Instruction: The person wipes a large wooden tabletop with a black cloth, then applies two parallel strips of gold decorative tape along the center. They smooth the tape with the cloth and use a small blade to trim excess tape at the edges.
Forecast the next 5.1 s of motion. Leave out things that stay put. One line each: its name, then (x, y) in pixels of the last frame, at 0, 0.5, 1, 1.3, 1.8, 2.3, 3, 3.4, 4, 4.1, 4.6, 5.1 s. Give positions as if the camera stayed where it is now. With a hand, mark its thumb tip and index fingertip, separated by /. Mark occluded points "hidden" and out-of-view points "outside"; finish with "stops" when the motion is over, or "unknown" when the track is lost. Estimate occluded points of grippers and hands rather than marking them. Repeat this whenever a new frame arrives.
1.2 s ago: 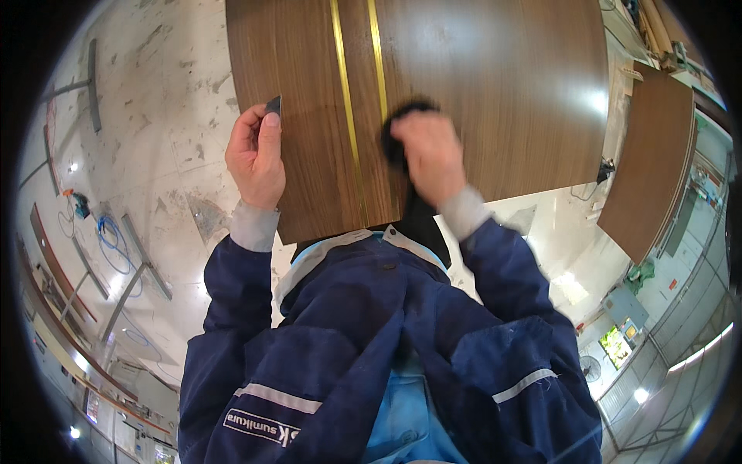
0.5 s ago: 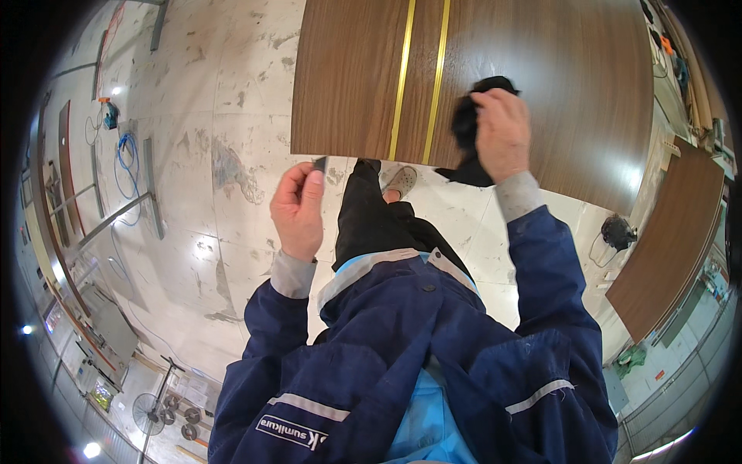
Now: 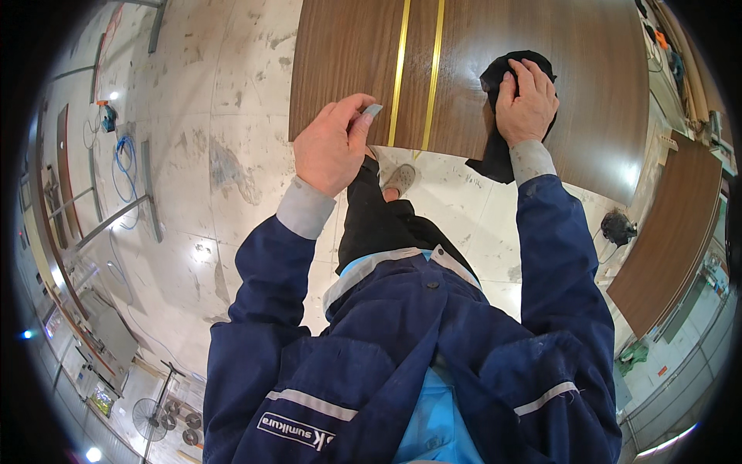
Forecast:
left hand: (365, 117)/(367, 105) (373, 124)/(374, 112) (371, 120)/(375, 111) (372, 118)/(374, 109) (371, 121)/(374, 112) (371, 121)/(374, 112) (368, 118)/(374, 108) (376, 125)/(383, 116) stops
right hand: (507, 77)/(510, 62) (508, 71)/(512, 57) (508, 72)/(512, 57) (508, 72)/(513, 57) (508, 72)/(513, 57) (507, 71)/(513, 57) (515, 75)/(530, 62) stops

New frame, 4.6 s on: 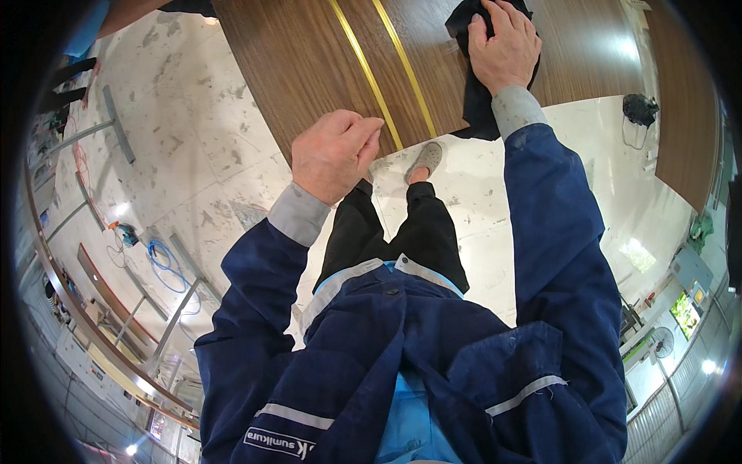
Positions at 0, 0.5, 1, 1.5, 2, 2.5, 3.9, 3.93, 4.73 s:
black cloth: (480, 65) (480, 64) (398, 132) (435, 95) hidden hidden hidden hidden hidden
left hand: (372, 133)/(377, 123) (373, 139)/(376, 126) (333, 99)/(327, 92) (303, 118)/(277, 103) (291, 317)/(295, 311) (270, 357)/(270, 355) (225, 391)/(228, 388) (223, 390)/(226, 386) (149, 394)/(147, 390)
right hand: (481, 17)/(491, 0) (479, 19)/(490, 3) (392, 117)/(392, 108) (426, 63)/(429, 61) (248, 87)/(275, 71) (181, 309)/(182, 299) (128, 368)/(118, 358) (128, 369)/(118, 359) (166, 395)/(158, 393)

